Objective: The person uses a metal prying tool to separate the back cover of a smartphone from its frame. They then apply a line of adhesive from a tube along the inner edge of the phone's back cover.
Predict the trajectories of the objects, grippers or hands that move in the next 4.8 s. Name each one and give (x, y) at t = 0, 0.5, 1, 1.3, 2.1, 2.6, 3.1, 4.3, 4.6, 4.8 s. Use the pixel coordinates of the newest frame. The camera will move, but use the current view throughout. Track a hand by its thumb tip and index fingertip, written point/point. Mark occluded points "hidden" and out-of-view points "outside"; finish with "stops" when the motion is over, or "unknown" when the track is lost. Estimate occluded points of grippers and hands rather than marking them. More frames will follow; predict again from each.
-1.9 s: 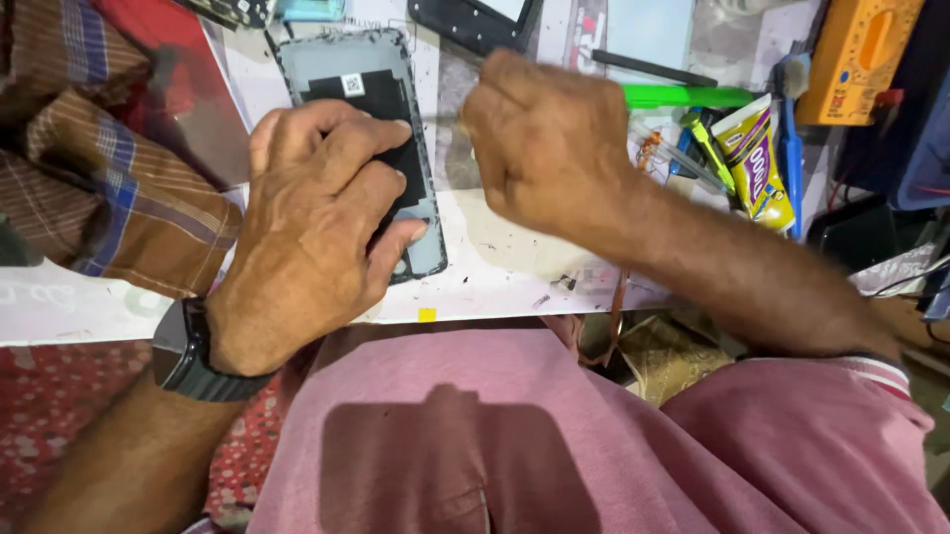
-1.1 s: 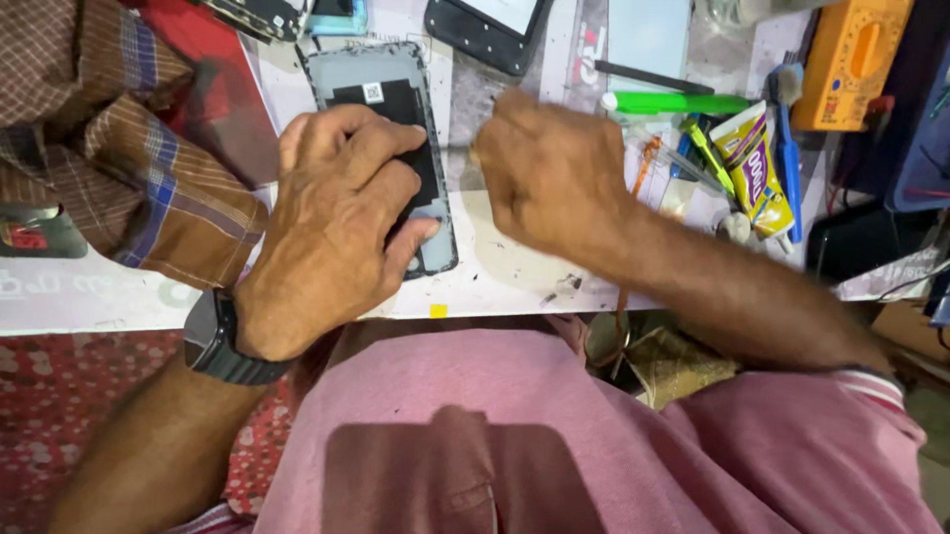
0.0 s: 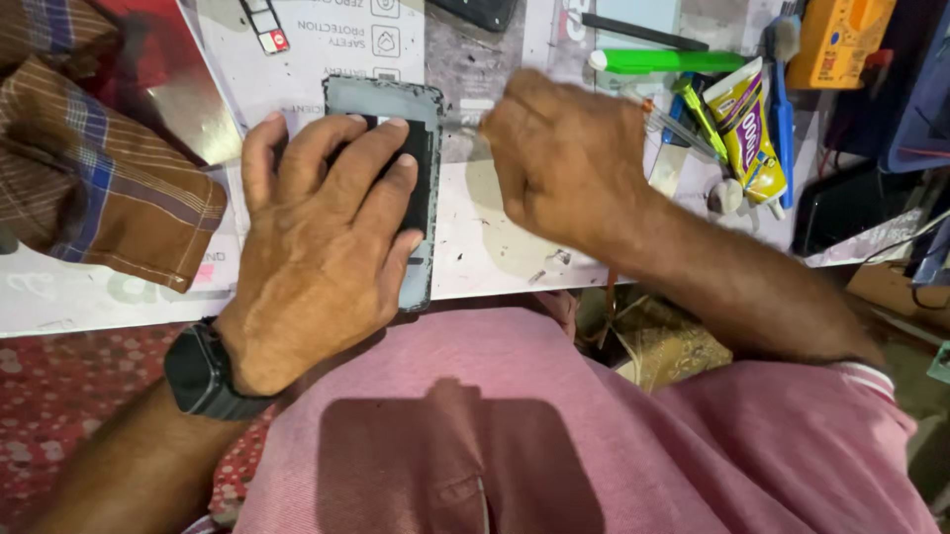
metal tweezers used for prying: (468, 131) (468, 107) (470, 105) (478, 96) (472, 99) (472, 112) (465, 107) (470, 162) (471, 159) (464, 173)
left hand: (413, 242)/(408, 166) (419, 228)/(410, 163) (421, 230)/(413, 163) (421, 229)/(413, 165) (423, 225)/(411, 162) (422, 230)/(411, 164) (423, 231)/(415, 168) (429, 228)/(423, 163) stops
right hand: (502, 130)/(501, 130) (504, 126)/(505, 123) (507, 117)/(504, 119) (516, 116)/(512, 109) (504, 116)/(506, 126) (506, 131)/(507, 128) (509, 129)/(505, 132) (501, 168)/(508, 165) (505, 163)/(507, 156) (496, 175)/(504, 171)

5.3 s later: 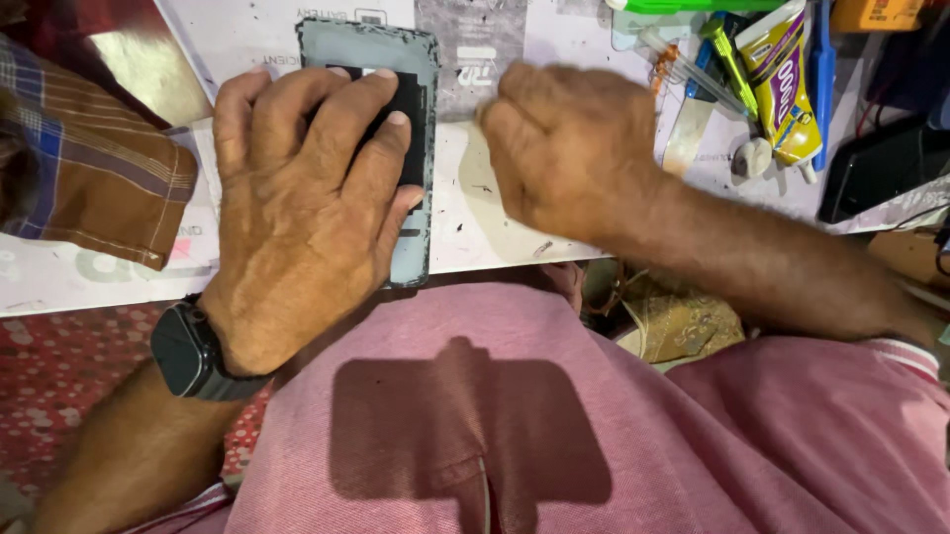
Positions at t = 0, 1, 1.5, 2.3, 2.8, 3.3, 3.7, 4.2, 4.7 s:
gray phone back cover: (367, 153) (391, 159) (330, 287) (236, 235) (263, 211) (322, 176) (542, 242) (426, 250) (474, 229)
metal tweezers used for prying: (465, 119) (856, 260) stops
left hand: (419, 191)/(402, 123) (350, 278)/(365, 193) (346, 336)/(287, 309) (206, 252)/(228, 200) (197, 268)/(225, 203) (221, 246)/(265, 186) (442, 274)/(485, 258) (467, 332)/(346, 33) (375, 177)/(526, 76)
right hand: (496, 136)/(506, 134) (480, 165)/(511, 42) (452, 221)/(431, 112) (490, 292)/(502, 151) (530, 188)/(586, 34) (437, 334)/(406, 206) (621, 264)/(720, 231) (464, 325)/(486, 279) (402, 346)/(409, 120)

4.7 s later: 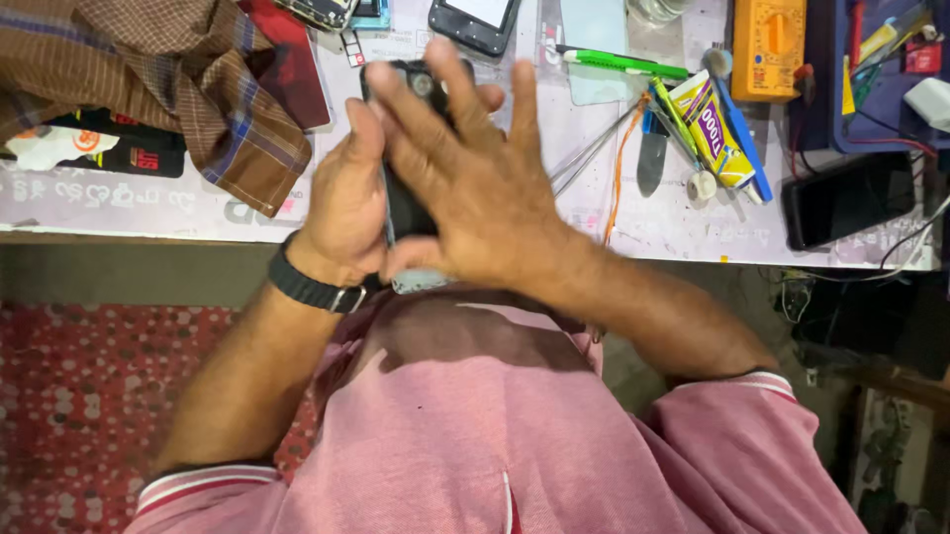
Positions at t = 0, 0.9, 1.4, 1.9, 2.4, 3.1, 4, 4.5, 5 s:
gray phone back cover: (420, 175) (436, 218) (446, 224) (451, 234) (454, 238) (485, 253) (485, 253) (485, 249) (487, 259)
left hand: (348, 110)/(452, 84) (447, 176)/(486, 187) (456, 185)/(493, 192) (457, 192)/(495, 196) (459, 197)/(493, 197) (462, 187)/(448, 188) (405, 209)/(403, 197) (419, 201)/(407, 189) (411, 217)/(400, 208)
right hand: (369, 270)/(379, 101) (448, 116)/(458, 136) (452, 131)/(482, 157) (471, 149)/(472, 164) (512, 190)/(493, 177) (485, 207)/(491, 219) (459, 225)/(457, 225) (456, 220)/(461, 213) (456, 228)/(457, 225)

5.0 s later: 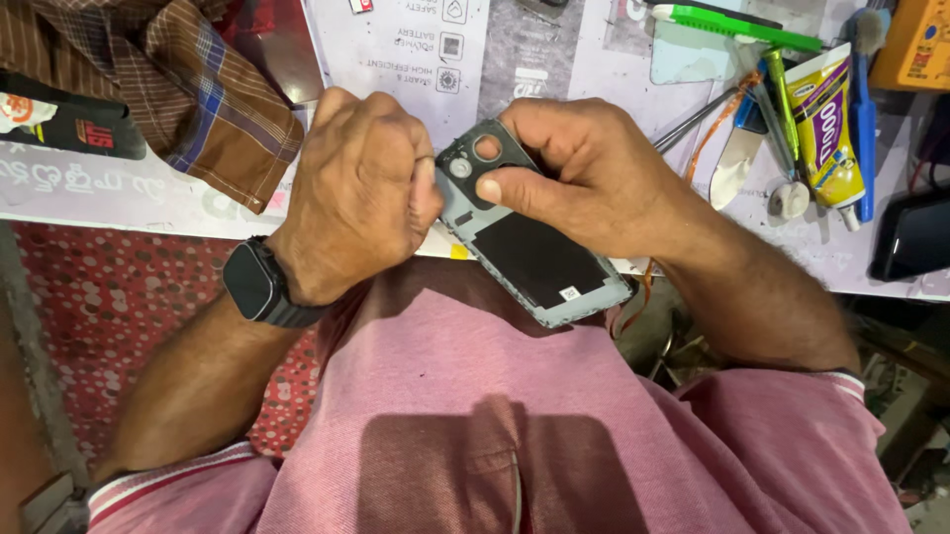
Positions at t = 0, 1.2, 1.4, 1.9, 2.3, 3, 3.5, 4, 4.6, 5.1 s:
gray phone back cover: (522, 227) (528, 235) (533, 237) (535, 241) (510, 243) (477, 160) (499, 112) (528, 111) (539, 187) (540, 180)
left hand: (427, 160)/(413, 151) (452, 166)/(441, 172) (453, 162)/(435, 164) (471, 170)/(448, 175) (455, 151)/(443, 168) (379, 15)/(364, 88) outside/(400, 56) outside/(430, 29) (467, 82)/(461, 64) (463, 75)/(464, 86)
right hand: (487, 185)/(488, 181) (482, 206)/(488, 200) (481, 208)/(493, 192) (487, 211)/(499, 198) (489, 173)/(494, 193) (511, 146)/(527, 164) (538, 94)/(564, 119) (571, 101)/(603, 137) (565, 126)/(566, 124) (540, 124)/(552, 106)

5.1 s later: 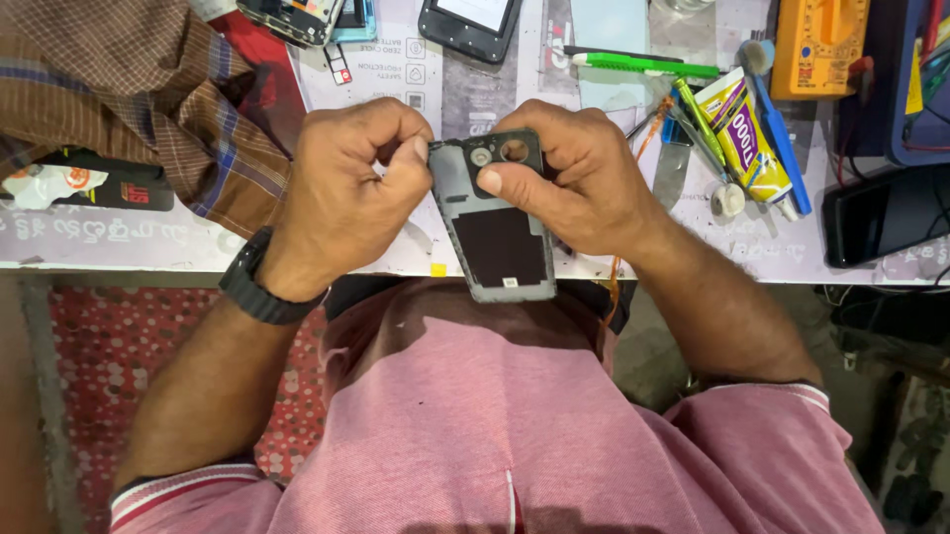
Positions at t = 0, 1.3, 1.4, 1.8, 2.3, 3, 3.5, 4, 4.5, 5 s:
gray phone back cover: (494, 220) (500, 204) (500, 202) (500, 198) (495, 197) (505, 190) (511, 217) (496, 211) (468, 192) (450, 178)
left hand: (423, 146)/(426, 154) (439, 131)/(444, 144) (438, 131)/(440, 146) (430, 124)/(444, 132) (431, 123)/(420, 136) (425, 140)/(417, 154) (427, 159)/(435, 139) (432, 145)/(425, 172) (408, 103)/(393, 148) (384, 111)/(388, 148)
right hand: (487, 176)/(496, 163) (490, 158)/(497, 144) (490, 157)/(500, 145) (485, 161)/(497, 141) (483, 159)/(497, 142) (499, 139)/(520, 135) (494, 167)/(503, 157) (485, 154)/(493, 139) (493, 155)/(501, 160) (474, 155)/(474, 156)

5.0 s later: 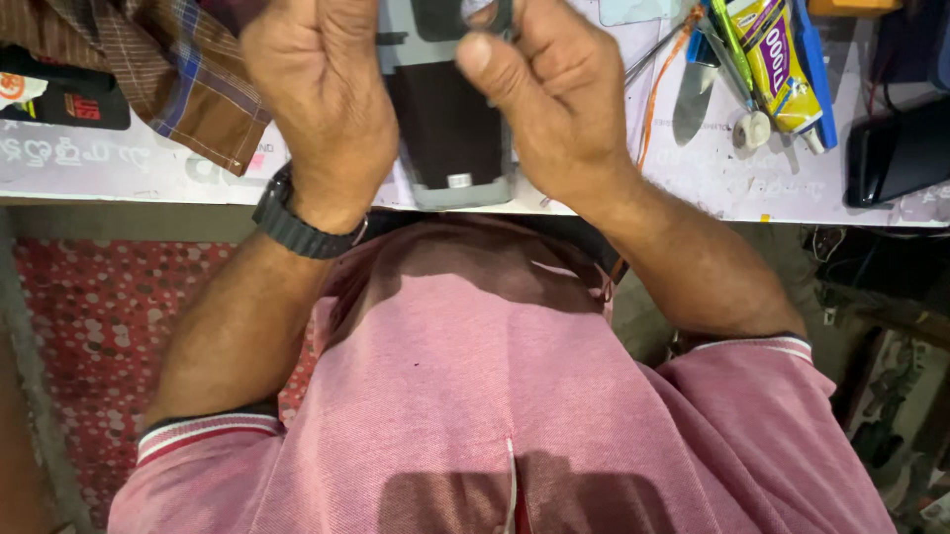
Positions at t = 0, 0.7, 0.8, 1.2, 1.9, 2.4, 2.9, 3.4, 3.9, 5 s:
gray phone back cover: (445, 82) (457, 30) (472, 18) outside outside outside (465, 39) outside (380, 62) (412, 86)
metal tweezers used for prying: (650, 55) (650, 55) (650, 55) (650, 55) (650, 55) (650, 55) (650, 55) (650, 55) (619, 64) hidden
left hand: outside/(369, 43) (422, 52)/(405, 102) (419, 17)/(394, 76) (408, 19)/(397, 83) (368, 27)/(372, 62) (326, 35)/(332, 50) (408, 39)/(379, 72) outside/(319, 6) (328, 1)/(297, 75) (430, 118)/(369, 39)
right hand: (476, 47)/(475, 55) (506, 5)/(517, 17) (470, 62)/(482, 60) (493, 35)/(496, 10) (482, 55)/(474, 26) (483, 70)/(477, 56) (453, 133)/(447, 118) (478, 99)/(474, 96) (609, 93)/(582, 60) (515, 122)/outside

